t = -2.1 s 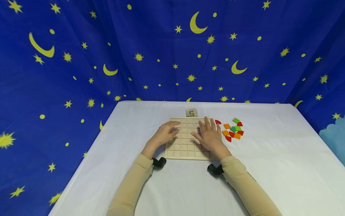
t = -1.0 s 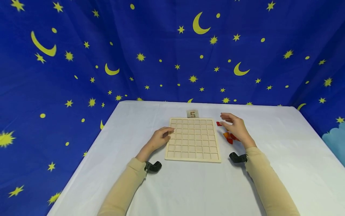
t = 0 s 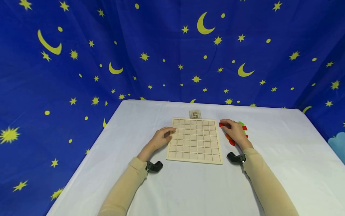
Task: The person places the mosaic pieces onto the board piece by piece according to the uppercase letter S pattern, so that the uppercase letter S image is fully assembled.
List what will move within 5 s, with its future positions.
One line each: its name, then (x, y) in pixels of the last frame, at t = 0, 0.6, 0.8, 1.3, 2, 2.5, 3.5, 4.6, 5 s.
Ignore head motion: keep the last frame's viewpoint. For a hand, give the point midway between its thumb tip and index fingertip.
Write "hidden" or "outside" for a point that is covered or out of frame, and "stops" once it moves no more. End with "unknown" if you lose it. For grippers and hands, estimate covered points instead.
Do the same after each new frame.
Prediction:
red quarter-circle mosaic piece: (221, 125) (219, 121) (215, 119) (203, 121) (199, 126) stops
right hand: (220, 123) (218, 119) (214, 118) (202, 120) (197, 125) (197, 125) (219, 117) (231, 127) (230, 128)

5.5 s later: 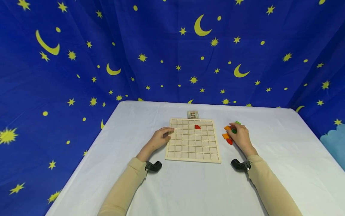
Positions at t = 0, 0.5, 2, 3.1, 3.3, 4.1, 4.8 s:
orange square mosaic piece: (227, 128) (228, 121) (195, 118) (192, 124) stops
right hand: (228, 127) (229, 120) (195, 116) (191, 123) (190, 124) (190, 125) (197, 114)

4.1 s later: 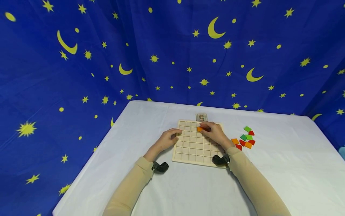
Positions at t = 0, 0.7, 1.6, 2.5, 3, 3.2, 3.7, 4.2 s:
red quarter-circle mosaic piece: (251, 133) (251, 133) hidden (251, 133) (251, 132) (251, 130) (239, 121) (218, 120)
right hand: (199, 127) (206, 117) (245, 121) (252, 130) (252, 130) (252, 127) (238, 118) (217, 117)

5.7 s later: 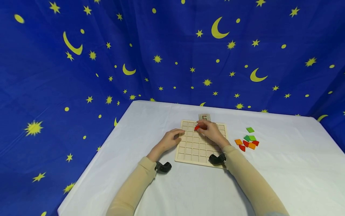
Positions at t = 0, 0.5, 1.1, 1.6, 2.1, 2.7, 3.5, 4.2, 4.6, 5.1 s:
light green square mosaic piece: (250, 130) (250, 130) (250, 130) (250, 130) (250, 130) (250, 130) (251, 129) (251, 129) (254, 123) (245, 119)
right hand: (196, 126) (196, 127) (197, 119) (216, 110) (249, 113) (259, 122) (252, 128) (253, 128) (255, 123) (246, 117)

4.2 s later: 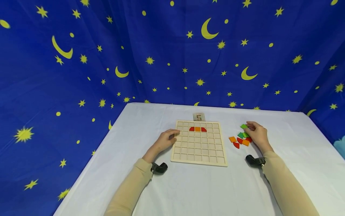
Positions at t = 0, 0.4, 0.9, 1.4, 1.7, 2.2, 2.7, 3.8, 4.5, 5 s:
light green square mosaic piece: (244, 127) (246, 121) (238, 117) (219, 118) (209, 118) (198, 120) (194, 123) (192, 133) stops
right hand: (246, 125) (247, 120) (238, 115) (220, 116) (210, 117) (198, 119) (194, 122) (190, 131) (190, 131) (193, 123)

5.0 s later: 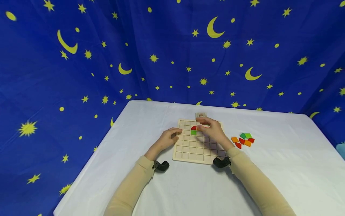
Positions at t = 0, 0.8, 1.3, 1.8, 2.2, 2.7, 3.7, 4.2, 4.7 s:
red quarter-circle mosaic piece: (238, 145) (238, 145) (238, 145) (239, 145) (239, 144) (239, 144) (239, 143) (240, 134) (233, 132)
right hand: (196, 123) (233, 128) (240, 138) (239, 142) (240, 143) (239, 144) (241, 142) (242, 134) (235, 131)

